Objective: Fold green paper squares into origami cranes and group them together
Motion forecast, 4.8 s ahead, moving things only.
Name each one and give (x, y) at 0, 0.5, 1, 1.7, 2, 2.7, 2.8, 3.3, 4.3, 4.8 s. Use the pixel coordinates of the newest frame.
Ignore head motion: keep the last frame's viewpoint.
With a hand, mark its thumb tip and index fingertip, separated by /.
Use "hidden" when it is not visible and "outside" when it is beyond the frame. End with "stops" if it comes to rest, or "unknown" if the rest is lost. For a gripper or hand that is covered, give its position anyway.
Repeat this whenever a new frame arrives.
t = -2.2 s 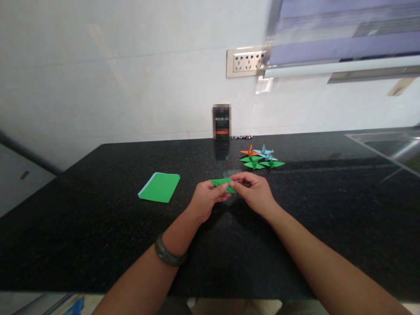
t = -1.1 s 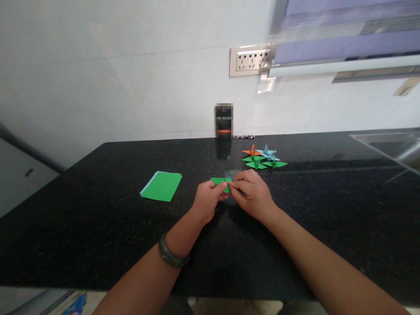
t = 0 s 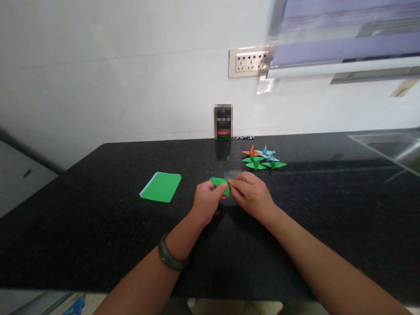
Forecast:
left hand: (229, 184)/(230, 186) (226, 179)/(228, 183) (225, 178)/(226, 184) (220, 174)/(223, 182) (223, 174)/(229, 186) (229, 180)/(230, 188) (230, 182)/(230, 188) (235, 186)/(232, 187) (227, 182)/(217, 172) (231, 186)/(232, 192)
right hand: (231, 186)/(227, 188) (228, 187)/(226, 187) (233, 181)/(232, 188) (232, 186)/(229, 189) (234, 185)/(229, 185) (232, 185)/(229, 189) (233, 185)/(230, 190) (232, 186)/(232, 190) (232, 182)/(233, 186) (234, 184)/(236, 191)

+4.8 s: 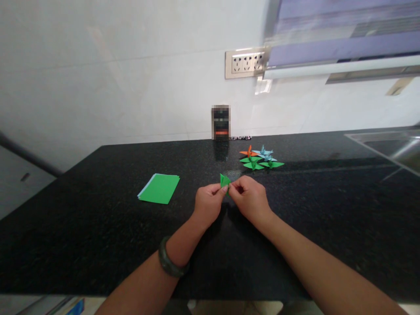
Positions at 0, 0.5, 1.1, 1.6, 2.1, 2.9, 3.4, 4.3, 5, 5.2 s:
green folded origami paper: (225, 182) (224, 184) (224, 183) (222, 179) (216, 185) (227, 185) stops
left hand: (228, 187)/(230, 193) (226, 183)/(227, 187) (227, 184)/(230, 189) (226, 186)/(228, 182) (224, 181)/(223, 187) (229, 185)/(232, 189) stops
right hand: (232, 185)/(233, 192) (230, 184)/(229, 186) (229, 185)/(228, 188) (229, 186)/(231, 192) (223, 191)/(225, 195) (229, 182)/(232, 185) (231, 185)/(230, 180) (231, 188)/(226, 187) (231, 183)/(234, 186) (230, 185)/(234, 185)

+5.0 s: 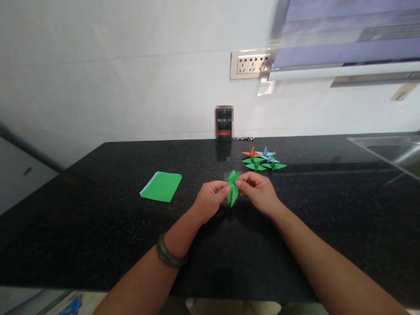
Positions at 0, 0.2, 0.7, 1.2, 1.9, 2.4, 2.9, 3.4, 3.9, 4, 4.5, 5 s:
green folded origami paper: (233, 187) (231, 186) (232, 184) (229, 183) (230, 181) (227, 181) stops
left hand: (235, 187)/(237, 191) (232, 185)/(236, 189) (233, 188)/(234, 188) (231, 185)/(229, 184) (231, 184)/(232, 192) (228, 183)/(231, 190) (229, 181)/(227, 183) (229, 183)/(226, 177) (230, 185)/(229, 179) (228, 184)/(228, 179) (225, 185)/(222, 175) (232, 191)/(225, 176)
right hand: (235, 182)/(237, 185) (234, 184)/(238, 184) (234, 185)/(236, 188) (233, 185)/(234, 185) (237, 183)/(236, 185) (233, 185)/(231, 188) (236, 185)/(231, 186) (235, 185)/(231, 187) (237, 185)/(232, 186) (236, 185)/(232, 186) (233, 189)/(229, 188) (232, 188)/(230, 189)

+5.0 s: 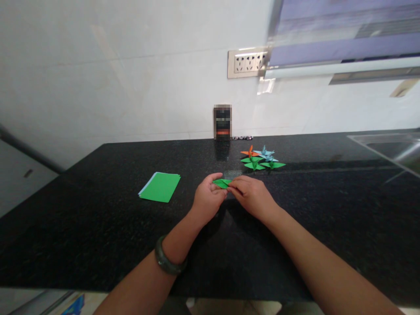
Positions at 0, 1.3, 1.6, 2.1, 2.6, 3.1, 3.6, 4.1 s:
green folded origami paper: (224, 183) (224, 183) (225, 180) (224, 178) (225, 179) (232, 179) (235, 183) (233, 179)
left hand: (229, 191)/(223, 176) (226, 191)/(222, 174) (229, 188)/(223, 179) (229, 187)/(230, 185) (228, 187)/(230, 184) (223, 186)/(231, 184) (228, 189)/(232, 189) (226, 188)/(229, 187)

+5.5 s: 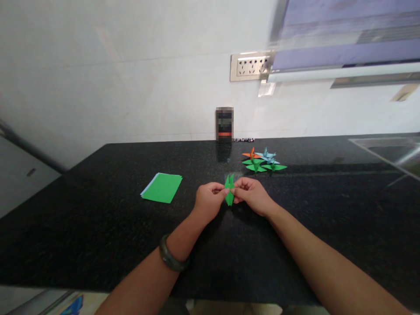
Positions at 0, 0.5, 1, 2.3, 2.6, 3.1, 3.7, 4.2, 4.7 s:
green folded origami paper: (230, 190) (229, 190) (228, 191) (228, 196) (229, 196) (230, 198) (225, 185) (220, 186) (222, 189)
left hand: (230, 190)/(227, 191) (232, 189)/(230, 189) (233, 190)/(232, 194) (236, 193)/(231, 202) (234, 192)/(232, 198) (237, 196)/(234, 202) (228, 183)/(227, 191) (221, 179)/(216, 190) (223, 182)/(219, 188)
right hand: (229, 192)/(233, 190) (231, 189)/(232, 190) (229, 192)/(233, 193) (236, 181)/(235, 190) (230, 191)/(236, 194) (233, 186)/(235, 193) (223, 195)/(229, 204) (226, 190)/(231, 199) (229, 192)/(230, 192)

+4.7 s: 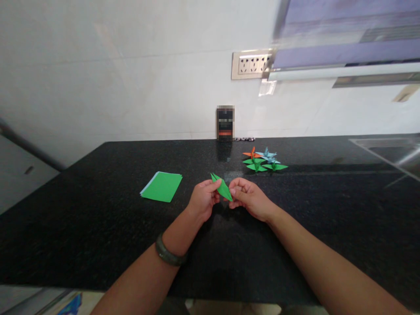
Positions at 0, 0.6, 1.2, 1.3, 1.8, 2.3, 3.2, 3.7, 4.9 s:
green folded origami paper: (222, 187) (226, 192) (232, 193) (233, 195) (236, 194) (232, 194) (230, 190) (231, 193) (233, 185)
left hand: (224, 180)/(219, 187) (228, 184)/(222, 190) (232, 188)/(231, 193) (234, 191)/(232, 196) (232, 186)/(235, 195) (232, 184)/(232, 195) (228, 183)/(227, 195) (233, 186)/(228, 191) (233, 189)/(226, 176)
right hand: (230, 191)/(231, 190) (231, 197)/(225, 190) (231, 188)/(232, 194) (231, 188)/(233, 194) (232, 184)/(235, 191) (233, 185)/(233, 191) (229, 188)/(235, 193) (230, 191)/(236, 195) (237, 184)/(234, 187)

